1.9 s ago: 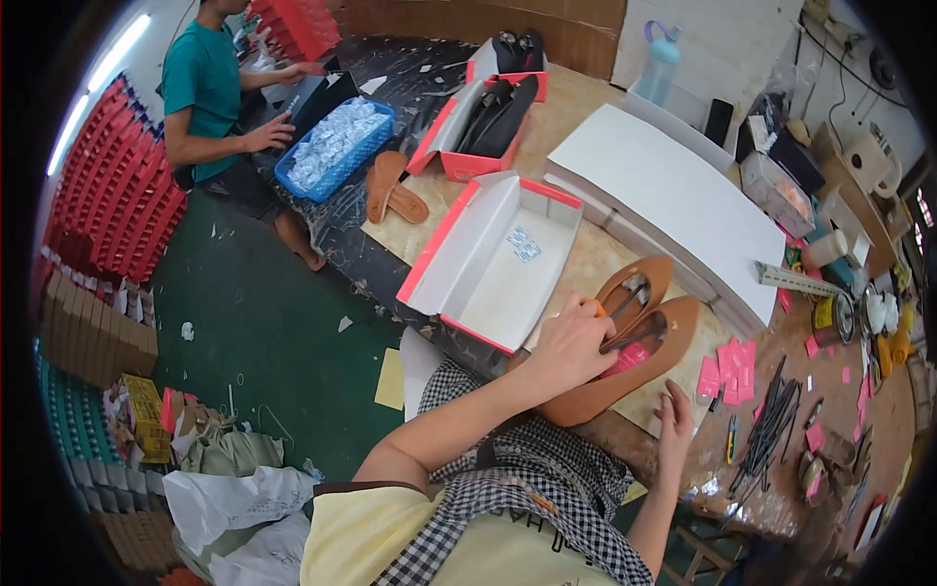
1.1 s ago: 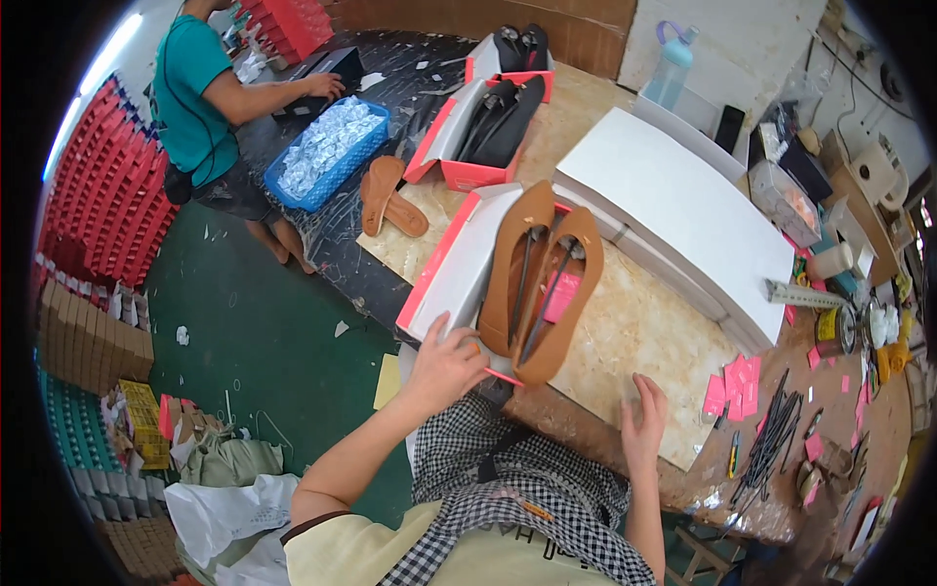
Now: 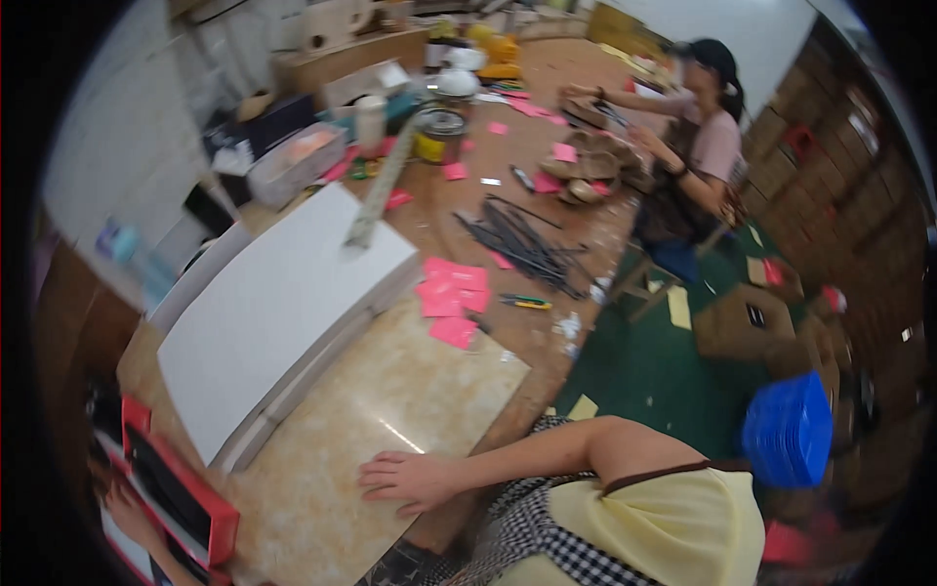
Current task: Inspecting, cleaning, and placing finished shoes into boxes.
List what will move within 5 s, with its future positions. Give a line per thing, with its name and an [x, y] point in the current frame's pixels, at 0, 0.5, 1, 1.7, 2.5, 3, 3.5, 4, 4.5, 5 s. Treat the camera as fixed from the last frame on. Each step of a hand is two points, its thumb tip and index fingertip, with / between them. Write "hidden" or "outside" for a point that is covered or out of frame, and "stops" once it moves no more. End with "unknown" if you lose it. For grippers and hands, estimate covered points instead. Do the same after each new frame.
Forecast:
pair of brown flat shoes: [150, 534] [107, 489] stops
bundle of black shoe support sticks: [524, 246] [524, 246] [489, 242] [467, 242] [510, 224] [519, 227] [457, 251] [405, 440] [345, 487] [292, 573]
pink paper tag: hidden [554, 233] [554, 233] [554, 233] [554, 233] [554, 233] [554, 233] [554, 233] [554, 233] [386, 320]
left hand: [114, 503]/[104, 493] [397, 490]/[395, 484] [504, 372]/[504, 366] [437, 430]/[435, 425] [444, 424]/[441, 419] [439, 428]/[436, 421] [465, 374]/[439, 348] [367, 420]/[383, 415] [344, 463]/[349, 443] [287, 544]/[299, 529]
right hand: [398, 519]/[364, 498] [562, 294]/[573, 272] [508, 248]/[506, 239] [491, 235]/[500, 225] [484, 217]/[490, 203] [504, 241]/[505, 215] [458, 288]/[456, 261] [507, 235]/[509, 228] [405, 449]/[395, 445] [386, 319]/[386, 329]

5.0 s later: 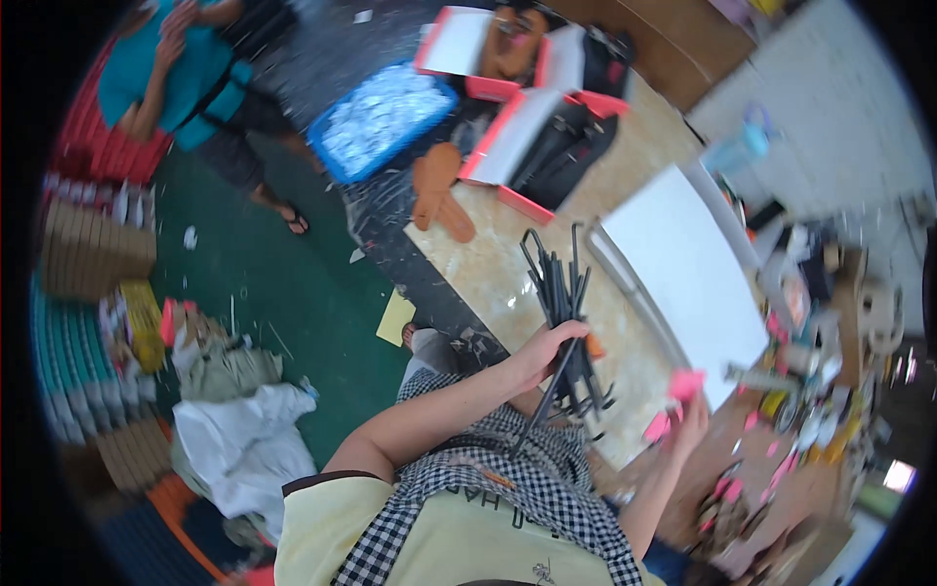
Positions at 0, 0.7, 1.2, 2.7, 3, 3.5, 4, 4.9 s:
bundle of black shoe support sticks: [565, 330] [249, 382] [226, 460] hidden hidden hidden hidden hidden
single black shoe support stick: hidden hidden hidden [278, 470] [260, 502] [278, 495] hidden hidden
left hand: [582, 325]/[590, 335] [233, 372]/[245, 361] [212, 455]/[216, 452] [263, 492]/[266, 488] [259, 509]/[259, 507] [266, 486]/[271, 484] [281, 508]/[282, 502] [300, 473]/[305, 467]
right hand: [691, 396]/[683, 391] [178, 366]/[199, 371] [230, 452]/[225, 449] [273, 465]/[275, 461] [251, 497]/[259, 500] [243, 472]/[244, 468] [269, 459]/[264, 456] [291, 444]/[287, 437]

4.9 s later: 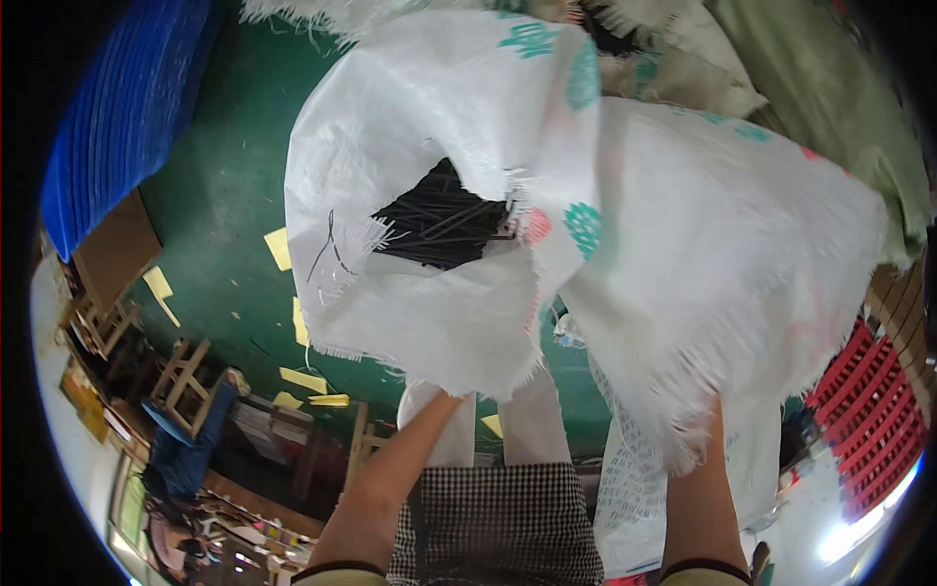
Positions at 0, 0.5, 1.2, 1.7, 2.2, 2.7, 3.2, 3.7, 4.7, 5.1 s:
bundle of black shoe support sticks: hidden hidden [753, 368] outside outside outside outside [304, 532] [298, 514] [298, 514]
single black shoe support stick: hidden hidden [435, 364] [422, 508] [515, 531] [529, 548] [493, 571] [371, 559] [273, 488] hidden
white woven sack with pink and green print: [717, 249] [757, 257] [757, 257] [757, 257] hidden hidden hidden hidden hidden hidden
left hand: [522, 395]/[517, 394] [553, 304]/[555, 309] [428, 344]/[443, 342] [397, 494]/[406, 488] [509, 529]/[510, 525] [523, 548]/[521, 544] [489, 572]/[486, 567] [368, 561]/[366, 554] [364, 535]/[364, 535] [366, 532]/[365, 534]
right hand: [607, 258]/[626, 243] [678, 247]/[691, 234] [741, 367]/[746, 358] outside/[774, 573] outside outside [349, 582]/[343, 578] [304, 527]/[295, 522] [279, 489]/[273, 486] [258, 493]/[253, 491]

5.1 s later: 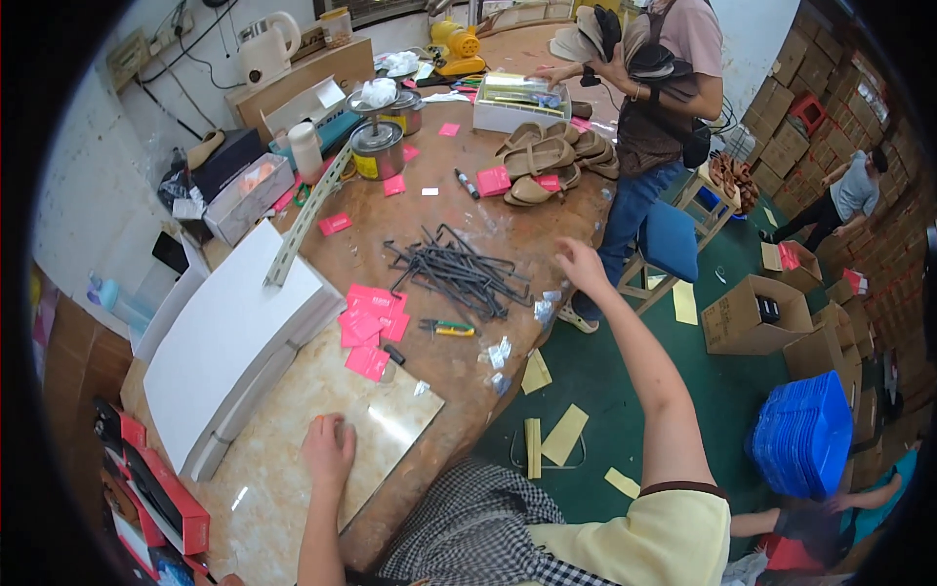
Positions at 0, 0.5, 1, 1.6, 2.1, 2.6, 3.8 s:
beige pointed shoe with strap: [533, 158] [519, 171] [468, 211] [308, 459] stops
beige pointed shoe with strap: hidden hidden [506, 265] [352, 477] stops
black marker pen: [466, 183] [466, 183] [466, 183] [466, 183] [459, 195] hidden [428, 409]
black marker cap: [392, 353] [392, 353] [392, 353] [392, 353] [392, 353] [392, 353] [360, 414]
left hand: [350, 431]/[341, 422] [355, 451]/[344, 440] [353, 442]/[344, 432] [290, 476]/[263, 462] [392, 379]/[404, 359] [395, 371]/[397, 354] [365, 427]/[373, 401]
right hand: [560, 256]/[562, 240] [554, 182]/[565, 168] [516, 242]/[503, 237] [432, 229]/[428, 224] [444, 174]/[453, 171] [442, 182]/[444, 175] [434, 420]/[407, 395]

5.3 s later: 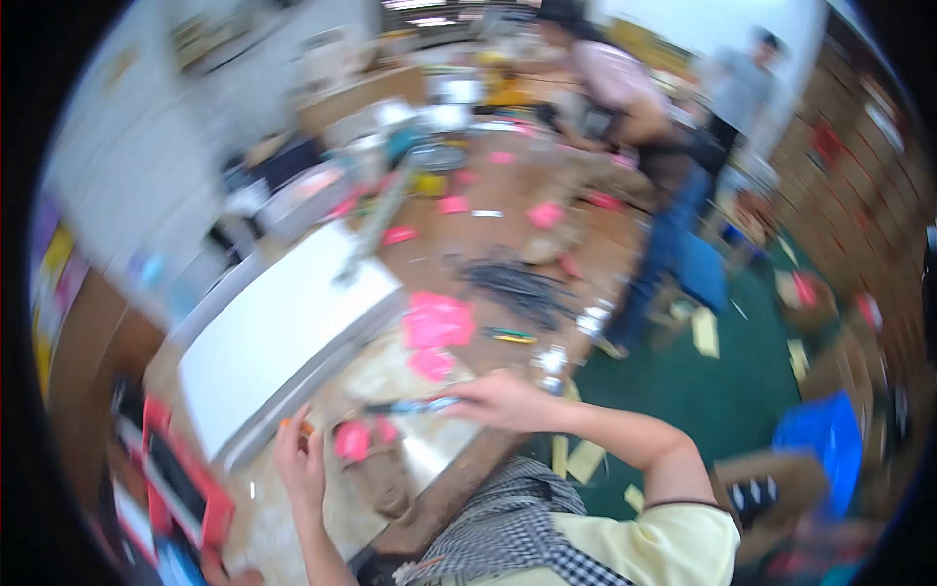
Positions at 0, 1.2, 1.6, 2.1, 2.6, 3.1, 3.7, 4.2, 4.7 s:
beige pointed shoe with strap: [372, 461] [372, 461] [372, 461] [368, 443] [342, 491] [331, 489] stops
beige pointed shoe with strap: [396, 464] [396, 464] [396, 464] [396, 464] [396, 464] [377, 446] [349, 452] stops
beige pointed shoe with strap: [553, 242] [553, 242] [553, 242] [563, 236] [527, 264] [419, 425] stops
black marker pen: [417, 406] [262, 201] hidden hidden hidden hidden hidden hidden hidden
white tissue paper sheet: hidden [285, 334] [285, 334] [285, 334] [285, 334] [285, 334] [282, 337] [398, 449] [473, 369]
left hand: [322, 435]/[317, 414] [325, 485]/[328, 492] [327, 489]/[331, 498] [363, 469]/[345, 450] [345, 515]/[330, 505] [440, 493]/[425, 487] [302, 329]/[292, 323] [391, 446]/[382, 443] [485, 464]/[438, 434]
right hand: [456, 412]/[443, 396] [271, 210]/[273, 223] [309, 234]/[309, 219] [555, 264]/[551, 247] [521, 266]/[529, 257] [436, 401]/[435, 381] [463, 408]/[454, 373] [438, 468]/[412, 419] [480, 364]/[468, 355]

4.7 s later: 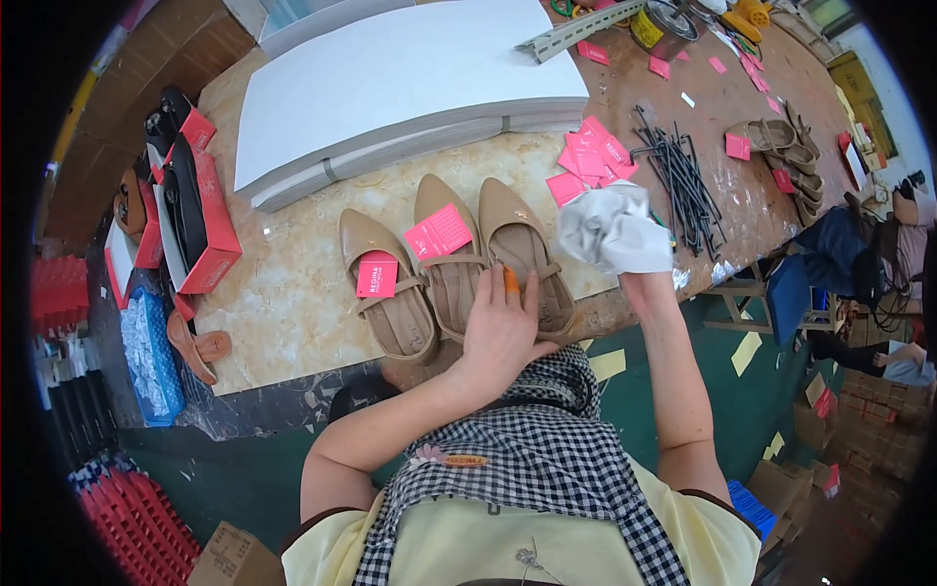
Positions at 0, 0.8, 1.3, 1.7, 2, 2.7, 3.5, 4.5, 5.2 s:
beige pointed shoe with strap: [449, 256] [449, 256] [449, 256] [449, 256] [449, 256] [430, 260] [424, 257] stops
beige pointed shoe with strap: [523, 258] [514, 255] [491, 251] stops
white tissue paper sheet: [612, 230] [501, 237] stops
white tissue paper sheet: [407, 76] [407, 76] [382, 75] [556, 344] [473, 272] [426, 274] [432, 238] stops
white tissue paper sheet: hidden hidden hidden [384, 75] [384, 75] [384, 75] [389, 77] [398, 298] [394, 270]
left hand: [554, 335]/[525, 275] [548, 342]/[529, 301] [418, 87]/[405, 68] [536, 325]/[535, 299] [448, 240]/[436, 197] [507, 338]/[478, 296] [449, 105]/[439, 92] [471, 361]/[432, 311] [467, 342]/[425, 301]
right hand: [621, 229]/[611, 211] [501, 232]/[510, 188] [572, 262]/[574, 223] [542, 297]/[516, 254] [493, 276]/[487, 220] [438, 257]/[431, 235] [533, 259]/[527, 226] [398, 294]/[392, 276] [384, 259]/[384, 218]

